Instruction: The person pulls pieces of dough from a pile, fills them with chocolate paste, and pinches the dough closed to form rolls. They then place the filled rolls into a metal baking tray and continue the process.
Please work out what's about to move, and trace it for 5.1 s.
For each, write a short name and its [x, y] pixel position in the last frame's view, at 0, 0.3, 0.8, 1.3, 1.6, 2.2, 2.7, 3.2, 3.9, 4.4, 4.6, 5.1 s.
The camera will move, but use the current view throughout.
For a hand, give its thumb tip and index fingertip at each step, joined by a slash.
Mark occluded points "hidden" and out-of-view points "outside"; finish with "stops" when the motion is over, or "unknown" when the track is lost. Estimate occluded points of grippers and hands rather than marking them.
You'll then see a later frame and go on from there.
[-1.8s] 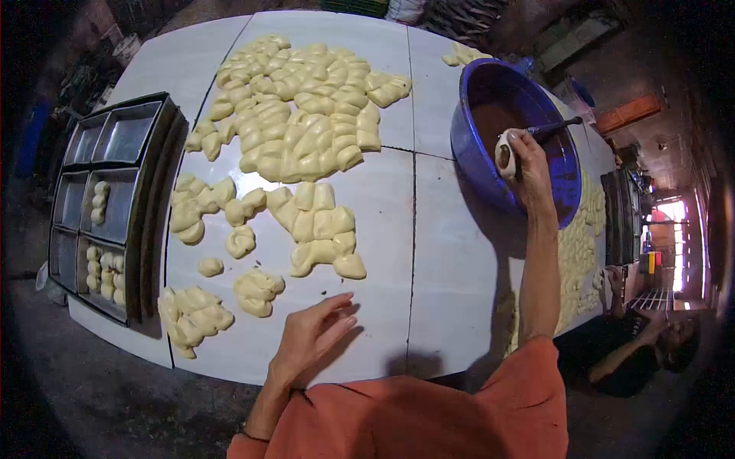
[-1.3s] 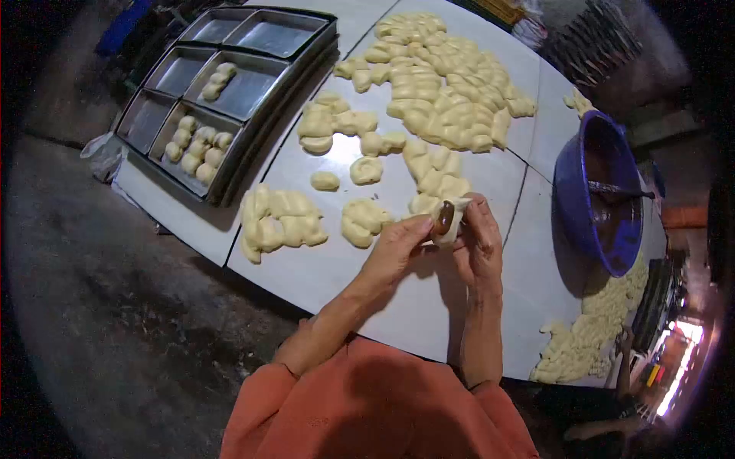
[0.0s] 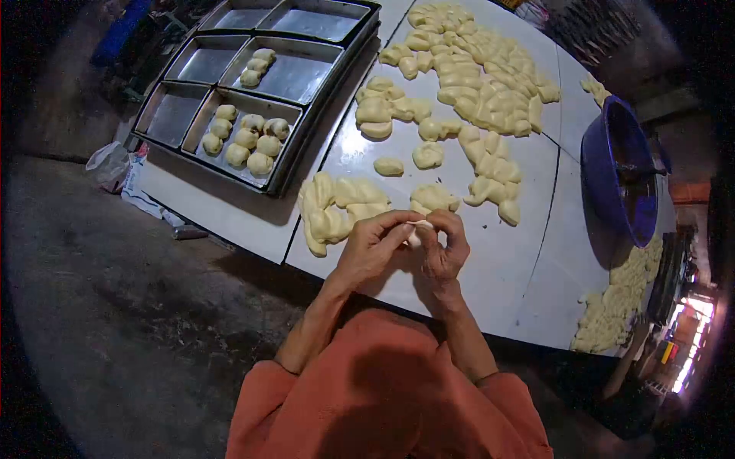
pale dough piece: [416, 234] [420, 245] [427, 265] stops
pale dough piece: [369, 212] [369, 212] [369, 212] [409, 229] [417, 227] [436, 235] [472, 218] [566, 193] [606, 175] [625, 165] [577, 165] [438, 187]
left hand: [411, 230]/[418, 221] [420, 236]/[425, 232] [381, 232]/[371, 213] [353, 229]/[355, 206] [377, 230]/[367, 205] [435, 250]/[428, 228] [492, 238]/[465, 183] [516, 243]/[500, 200] [482, 232]/[477, 217] [497, 229]/[493, 213] [512, 206]/[510, 200] [423, 190]/[424, 186]
right hand: [418, 228]/[428, 220] [425, 228]/[430, 223] [427, 248]/[430, 232] [423, 233]/[415, 225] [427, 222]/[427, 224] [429, 251]/[424, 217] [460, 229]/[462, 212] [587, 191]/[581, 178] [598, 176]/[592, 170] [637, 151]/[632, 149] [590, 148]/[581, 140] [439, 206]/[444, 165]

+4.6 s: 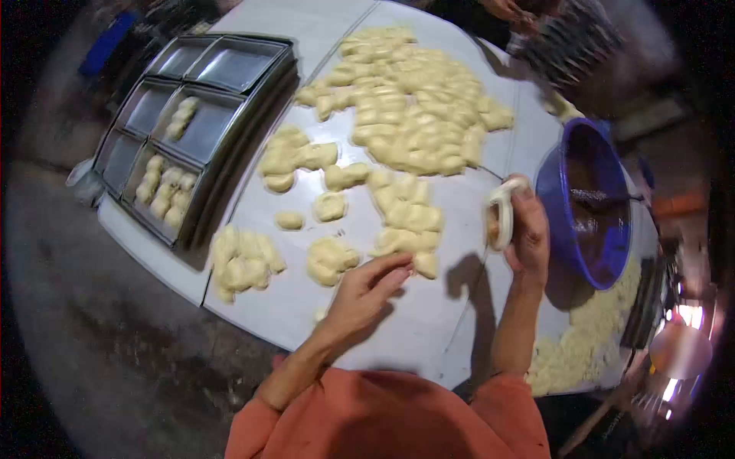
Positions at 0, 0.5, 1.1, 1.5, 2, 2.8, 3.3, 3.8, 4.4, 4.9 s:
pale dough piece: [501, 215] [321, 247] [303, 281] [311, 288] [324, 305] [325, 310] [332, 312] stops
pale dough piece: [343, 257] [343, 257] [343, 257] [343, 257] [343, 257] [343, 257] [343, 257] [360, 255] [420, 270] [382, 259]
left hand: [400, 271]/[408, 259] [301, 253]/[311, 245] [295, 259]/[307, 256] [308, 285]/[316, 271] [315, 300]/[313, 290] [330, 331]/[305, 289] [331, 263]/[312, 232] [340, 274]/[327, 234] [324, 251]/[324, 238] [365, 276]/[365, 257]
right hand: [516, 194]/[507, 184] [314, 270]/[319, 228] [304, 299]/[302, 271] [315, 285]/[322, 275] [330, 313]/[331, 293] [335, 316]/[332, 304] [344, 259]/[345, 245] [343, 265]/[347, 244] [422, 278]/[419, 261] [368, 268]/[369, 252]

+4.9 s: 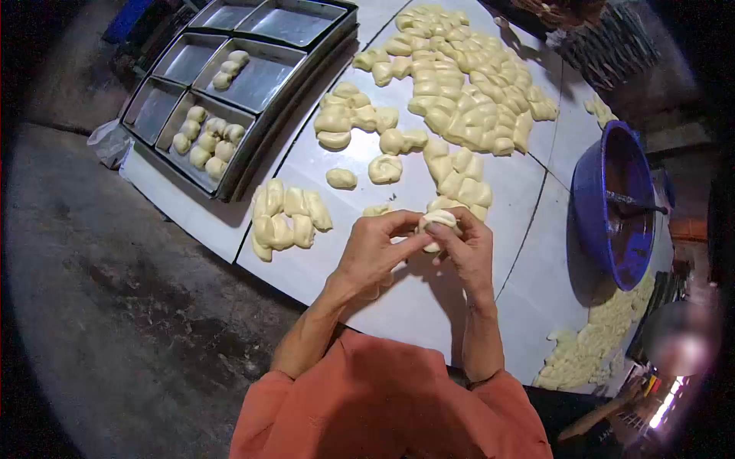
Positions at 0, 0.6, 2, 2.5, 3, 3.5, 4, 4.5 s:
pale dough piece: [438, 226] [472, 234] [618, 212] [487, 216] [429, 210] [427, 224] [426, 234] [402, 253]
left hand: [427, 238]/[426, 220] [489, 262]/[466, 187] [436, 250]/[439, 228] [470, 204]/[489, 215] [423, 216]/[421, 205] [425, 215]/[425, 205] [429, 240]/[430, 227] [385, 245]/[379, 235]
right hand: [430, 231]/[430, 216] [462, 234]/[463, 218] [626, 198]/[622, 196] [506, 205]/[499, 195] [431, 220]/[434, 206] [431, 230]/[434, 209] [436, 211]/[436, 220] [407, 261]/[410, 247]

